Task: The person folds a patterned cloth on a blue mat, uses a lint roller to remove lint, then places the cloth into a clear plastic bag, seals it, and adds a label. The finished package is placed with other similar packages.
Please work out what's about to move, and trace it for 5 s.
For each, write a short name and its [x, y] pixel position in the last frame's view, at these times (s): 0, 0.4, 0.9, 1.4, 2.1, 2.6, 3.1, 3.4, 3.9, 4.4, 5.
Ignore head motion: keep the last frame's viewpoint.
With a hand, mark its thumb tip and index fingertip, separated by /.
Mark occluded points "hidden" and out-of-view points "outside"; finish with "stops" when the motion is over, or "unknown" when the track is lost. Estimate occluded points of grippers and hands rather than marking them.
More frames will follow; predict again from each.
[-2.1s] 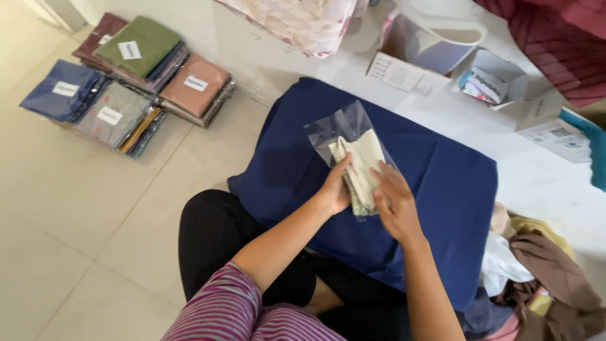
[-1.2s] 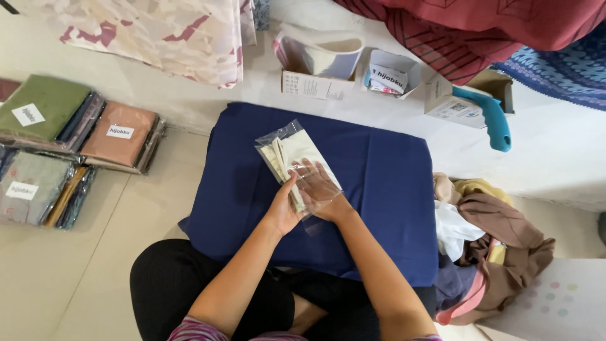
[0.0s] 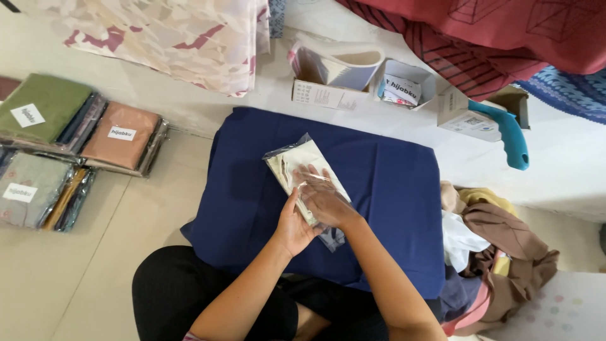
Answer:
folded cream and green patterned cloth: [306, 178] [301, 183] [298, 181] [294, 184] [307, 191] [301, 186] [298, 184] [299, 183] [298, 182] [302, 183] [305, 185]
clear plastic bag: [309, 188] [305, 192] [299, 189] [295, 190] [312, 202] [309, 198] [307, 197] [311, 191] [311, 186] [314, 188] [321, 187]
left hand: [297, 183]/[317, 190] [292, 221]/[285, 214] [266, 217]/[267, 207] [262, 222]/[267, 215] [315, 183]/[319, 168] [313, 191]/[318, 169] [311, 192]/[315, 167] [305, 182]/[308, 161] [309, 187]/[309, 160] [300, 185]/[309, 161] [301, 185]/[304, 161]
right hand: [303, 196]/[296, 183] [299, 205]/[283, 185] [293, 210]/[267, 174] [292, 212]/[260, 175] [294, 226]/[292, 200] [296, 227]/[292, 202] [302, 232]/[293, 207] [317, 222]/[305, 203] [324, 220]/[313, 199] [352, 207]/[352, 207] [307, 184]/[315, 160]

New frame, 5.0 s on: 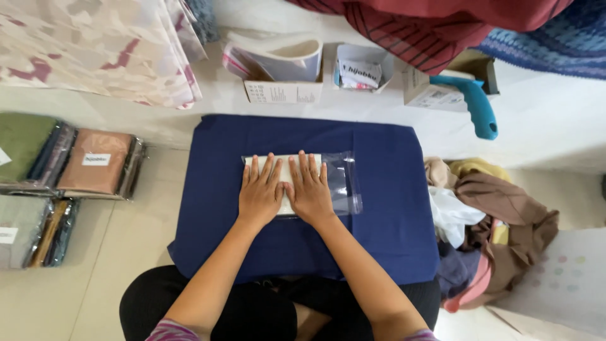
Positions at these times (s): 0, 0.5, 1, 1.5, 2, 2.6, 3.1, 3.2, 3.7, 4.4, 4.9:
folded cream and green patterned cloth: [284, 185] [284, 185] [285, 188] [305, 168] [306, 195] stops
clear plastic bag: [301, 185] [300, 184] [300, 188] [325, 167] [322, 195] [321, 187] [319, 189] stops
white hijabku label card: hidden hidden hidden hidden hidden hidden hidden hidden hidden [360, 75] [396, 99]
left hand: [281, 185]/[280, 161] [282, 185]/[280, 161] [266, 168]/[267, 161] [289, 196]/[292, 198] [304, 184]/[302, 172] [299, 185]/[297, 162] [301, 185]/[296, 164] [303, 186]/[297, 164] [310, 187]/[305, 166] [252, 180]/[254, 167] [245, 185]/[252, 178]
right hand: [286, 184]/[290, 158] [286, 184]/[298, 158] [316, 165]/[308, 140] [359, 183]/[352, 182] [321, 185]/[317, 165] [304, 184]/[308, 159] [305, 184]/[306, 159] [306, 186]/[310, 160] [314, 190]/[310, 166] [368, 91]/[370, 71] [387, 103]/[384, 105]

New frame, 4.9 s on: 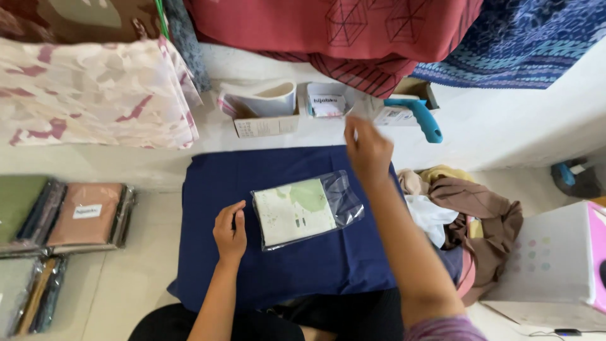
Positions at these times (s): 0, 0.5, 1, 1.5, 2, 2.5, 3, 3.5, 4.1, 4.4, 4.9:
white hijabku label card: [358, 117] [317, 216] [375, 200] [379, 195] [342, 196] [325, 196] [320, 202] [314, 204] [306, 207] [305, 208] [296, 205]
left hand: [239, 210]/[244, 202] [312, 214]/[313, 207] [335, 196]/[340, 189] [342, 194]/[343, 191] [348, 187]/[345, 185] [323, 184]/[333, 161] [292, 214]/[285, 195] [295, 219]/[284, 196] stops
right hand: [351, 121]/[349, 123] [344, 215]/[344, 204] [376, 205]/[377, 200] [384, 196]/[384, 194] [347, 195]/[344, 192] [328, 195]/[330, 193] [335, 197]/[330, 193] [335, 199]/[323, 194] [326, 196]/[319, 206] [326, 198]/[318, 206] [319, 197]/[316, 207]

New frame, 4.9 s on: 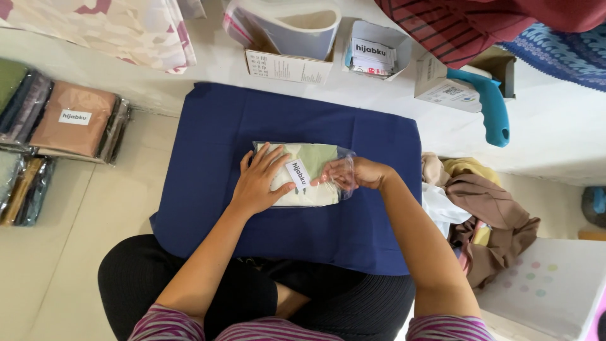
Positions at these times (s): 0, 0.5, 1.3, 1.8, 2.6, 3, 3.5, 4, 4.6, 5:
left hand: [296, 186]/[289, 156] [297, 185]/[290, 157] [298, 186]/[291, 159] [296, 185]/[293, 161] [299, 181]/[293, 153] [298, 183]/[291, 152] [308, 178]/[303, 147] [304, 175]/[293, 144] [324, 153]/[323, 137] [341, 151]/[339, 145]
right hand: [327, 170]/[320, 180] [330, 172]/[320, 176] [329, 180]/[308, 171] [327, 181]/[309, 175] [358, 187]/[357, 191] [341, 192]/[368, 177] [349, 175]/[354, 154] [310, 168]/[327, 143] [363, 197]/[358, 200] [352, 197]/[356, 191]

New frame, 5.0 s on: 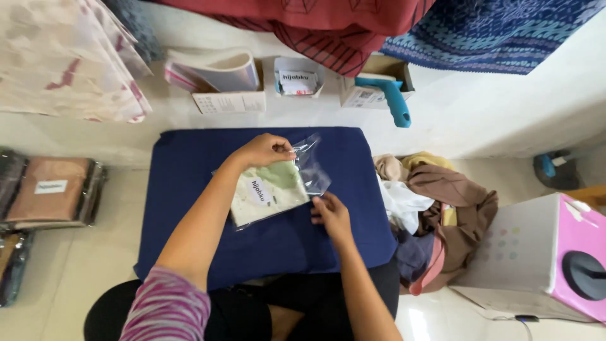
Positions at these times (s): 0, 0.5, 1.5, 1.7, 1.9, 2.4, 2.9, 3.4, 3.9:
folded cream and green patterned cloth: [267, 192] [269, 147] [255, 184] [254, 184] [256, 184] stops
clear plastic bag: [278, 186] [272, 134] [256, 198] [256, 197] [256, 191] [256, 184] stops
white hijabku label card: [259, 190] [265, 158] hidden hidden hidden hidden hidden hidden hidden
left hand: [294, 160]/[292, 156] [246, 128]/[243, 122] [235, 232]/[236, 224] [235, 233]/[233, 232] [232, 232]/[231, 230] [226, 210]/[225, 217] [225, 206]/[225, 209] [227, 203]/[221, 206] [263, 178]/[256, 158]
right hand: [315, 199]/[320, 194] [302, 121]/[310, 119] [282, 229]/[280, 227] [284, 230]/[281, 229] [290, 225]/[284, 222] [288, 203]/[285, 207] [288, 198]/[287, 199] stops

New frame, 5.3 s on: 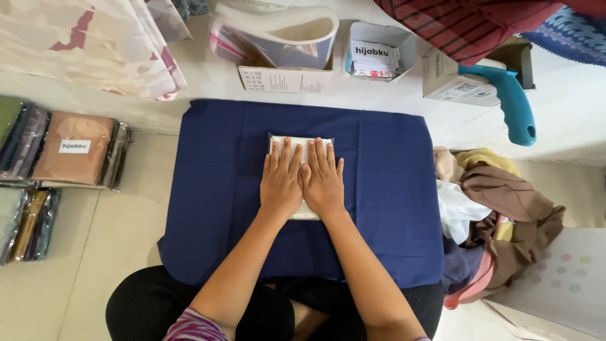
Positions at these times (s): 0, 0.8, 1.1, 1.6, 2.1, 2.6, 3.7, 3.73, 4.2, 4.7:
folded cream and green patterned cloth: [300, 177] [301, 177] [301, 176] [300, 176] [300, 176] [303, 177] [304, 177] [304, 177] [306, 197] [299, 198]
clear plastic bag: [300, 176] [301, 176] [301, 176] [300, 176] [300, 175] [303, 177] [304, 177] [304, 177] [306, 197] [299, 198]
left hand: [303, 170]/[300, 146] [303, 169]/[300, 146] [303, 168]/[301, 146] [304, 168]/[300, 145] [303, 169]/[300, 145] [303, 171]/[300, 146] [284, 203]/[287, 196] [287, 200]/[288, 193] [287, 166]/[274, 153] [300, 188]/[297, 166]
right hand: [304, 166]/[310, 143] [304, 166]/[309, 143] [304, 166]/[310, 143] [305, 166]/[310, 143] [304, 166]/[309, 143] [318, 161]/[328, 137] [317, 215]/[316, 202] [320, 216]/[321, 199] [330, 171]/[343, 159] [307, 188]/[314, 162]

